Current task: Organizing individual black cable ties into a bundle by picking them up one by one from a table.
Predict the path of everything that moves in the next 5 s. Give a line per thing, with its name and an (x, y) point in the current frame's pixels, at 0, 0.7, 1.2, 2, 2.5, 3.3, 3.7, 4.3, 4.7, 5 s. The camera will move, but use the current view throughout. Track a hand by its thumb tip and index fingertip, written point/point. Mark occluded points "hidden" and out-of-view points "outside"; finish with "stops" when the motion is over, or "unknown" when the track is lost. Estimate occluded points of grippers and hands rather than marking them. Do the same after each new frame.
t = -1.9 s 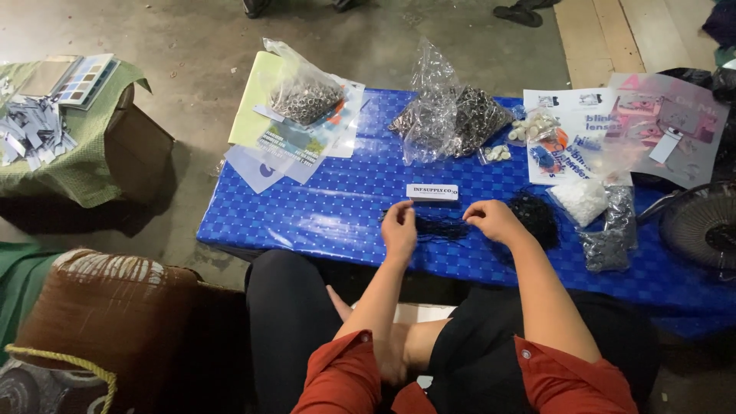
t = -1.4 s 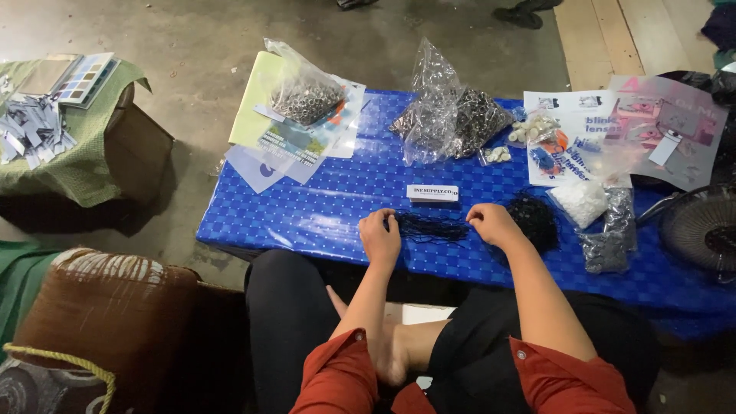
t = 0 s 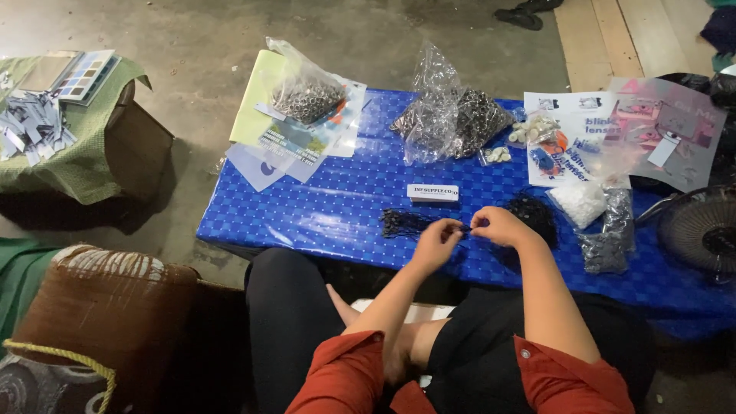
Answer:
thin black cable tie: (466, 230) (467, 229) (456, 224) (429, 221) (426, 228) hidden hidden hidden hidden hidden
thin black cable tie: hidden hidden hidden hidden hidden hidden (483, 218) (475, 220) (470, 214) (453, 215)
left hand: (459, 233)/(461, 225) (465, 230)/(466, 226) (440, 224)/(444, 220) (390, 220)/(387, 218) (390, 224)/(387, 222) (424, 223)/(423, 223) (439, 229)/(439, 228) (475, 220)/(473, 222) (456, 212)/(455, 213) (421, 212)/(421, 213)
right hand: (471, 230)/(475, 234) (469, 229)/(475, 238) (468, 225)/(475, 234) (470, 226)/(476, 234) (465, 232)/(468, 237) (497, 223)/(495, 215) (487, 219)/(486, 220) (479, 220)/(477, 224) (485, 220)/(483, 224) (489, 222)/(487, 225)

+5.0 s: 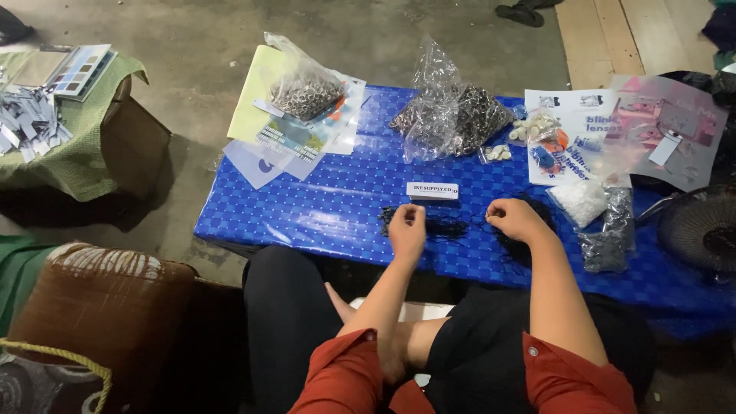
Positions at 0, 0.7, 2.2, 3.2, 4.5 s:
thin black cable tie: (453, 214) (432, 224) hidden hidden hidden
thin black cable tie: hidden hidden (505, 201) (512, 221) (429, 221)
left hand: (421, 211)/(421, 212) (394, 225)/(390, 228) (448, 231)/(453, 224) (459, 245)/(466, 238) (401, 216)/(399, 219)
right hand: (489, 221)/(488, 224) (477, 226)/(474, 230) (505, 195)/(507, 195) (520, 218)/(518, 210) (461, 224)/(460, 230)

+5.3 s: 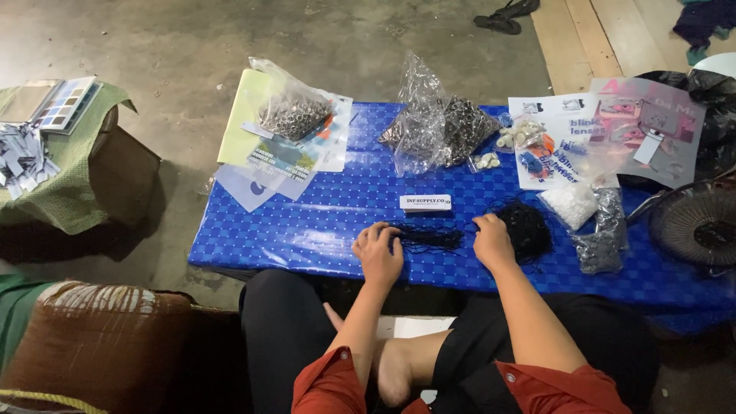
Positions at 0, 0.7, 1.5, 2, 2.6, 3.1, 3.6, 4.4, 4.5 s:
thin black cable tie: hidden (473, 230) (463, 233) (433, 231) (419, 235) hidden hidden hidden hidden
left hand: (397, 242)/(397, 236) (439, 262)/(445, 256) (462, 234)/(460, 232) (405, 228)/(404, 229) (383, 235)/(380, 237) (385, 248)/(381, 243) (385, 247)/(387, 243) (444, 260)/(445, 254) (452, 260)/(451, 254)
right hand: (480, 231)/(474, 222) (481, 232)/(474, 232) (466, 234)/(461, 226) (466, 236)/(460, 237) (463, 240)/(458, 242) (468, 232)/(465, 233) (487, 236)/(483, 236) (459, 248)/(457, 250) (456, 251)/(451, 253)

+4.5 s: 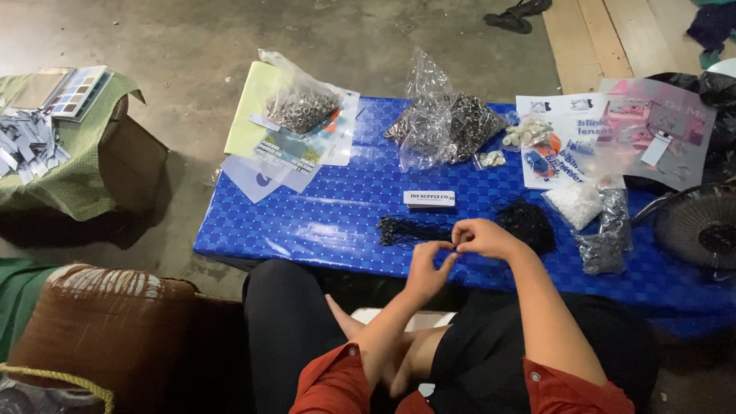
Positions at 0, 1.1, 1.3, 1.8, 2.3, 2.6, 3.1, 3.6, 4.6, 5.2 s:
thin black cable tie: (455, 250) (421, 239) hidden hidden hidden hidden hidden hidden hidden hidden
thin black cable tie: hidden hidden hidden hidden (487, 216) (442, 243) (429, 232) hidden hidden hidden
thin black cable tie: hidden hidden hidden hidden hidden hidden hidden hidden (481, 222) (447, 245)
left hand: (455, 256)/(454, 250) (388, 241)/(383, 239) (388, 240)/(384, 235) (399, 242)/(400, 237) (416, 244)/(420, 240) (446, 246)/(442, 242) (397, 229)/(396, 232) (385, 239)/(382, 238) (414, 245)/(418, 241) (441, 248)/(443, 241)
right hand: (459, 247)/(454, 249) (461, 243)/(458, 245) (496, 221)/(487, 219) (481, 239)/(481, 240) (487, 207)/(491, 199) (441, 244)/(440, 242) (462, 233)/(458, 235) (477, 226)/(472, 224) (482, 220)/(479, 220) (456, 239)/(442, 225)

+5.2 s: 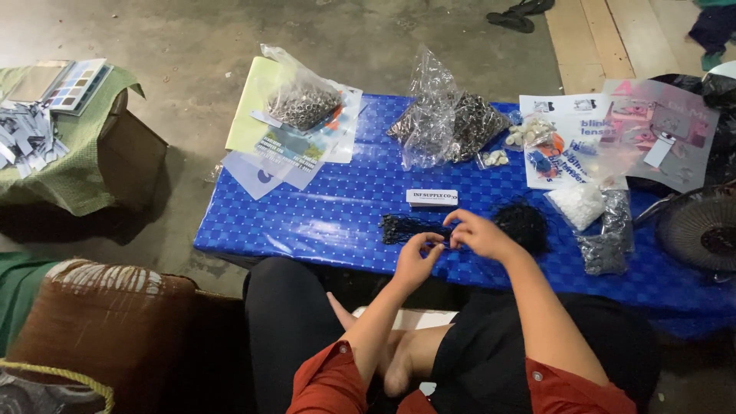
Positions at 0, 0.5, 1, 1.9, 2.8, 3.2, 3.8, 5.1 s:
thin black cable tie: hidden hidden hidden (434, 235) (421, 233) (420, 240) hidden hidden
left hand: (442, 246)/(444, 239) (435, 242)/(435, 242) (409, 239)/(408, 241) (420, 235)/(420, 234) (379, 233)/(376, 236) (381, 238)/(377, 242) (386, 235)/(384, 225) (442, 244)/(441, 243)
right hand: (457, 237)/(443, 223) (452, 243)/(450, 245) (484, 239)/(479, 243) (446, 239)/(441, 229) (460, 231)/(458, 237) (461, 240)/(464, 250) (495, 225)/(493, 219) (450, 245)/(445, 245)

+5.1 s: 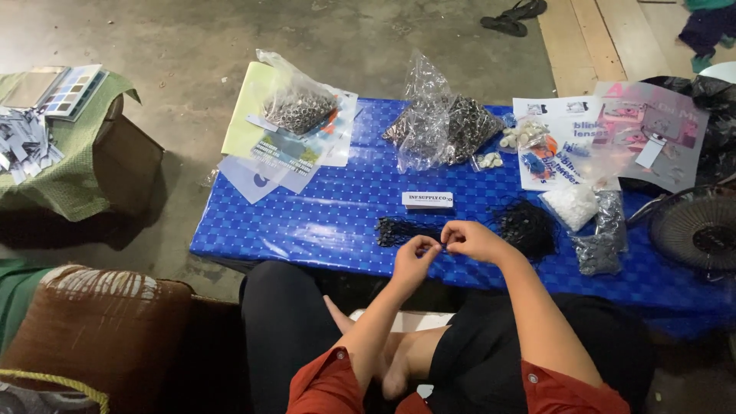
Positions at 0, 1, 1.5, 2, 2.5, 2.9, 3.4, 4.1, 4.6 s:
thin black cable tie: hidden hidden hidden (482, 215) (435, 240) (420, 235) (414, 238) hidden hidden
left hand: (440, 246)/(438, 245) (386, 242)/(381, 234) (391, 241)/(390, 230) (403, 242)/(405, 233) (436, 243)/(434, 244) (393, 236)/(391, 241) (379, 241)/(377, 246) (381, 242)/(378, 245) (388, 239)/(387, 240)
right hand: (448, 247)/(443, 247) (490, 220)/(484, 210) (494, 232)/(490, 229) (482, 205)/(481, 194) (439, 241)/(431, 231) (449, 242)/(443, 232) (454, 243)/(447, 237) (494, 218)/(491, 212) (482, 235)/(482, 231)

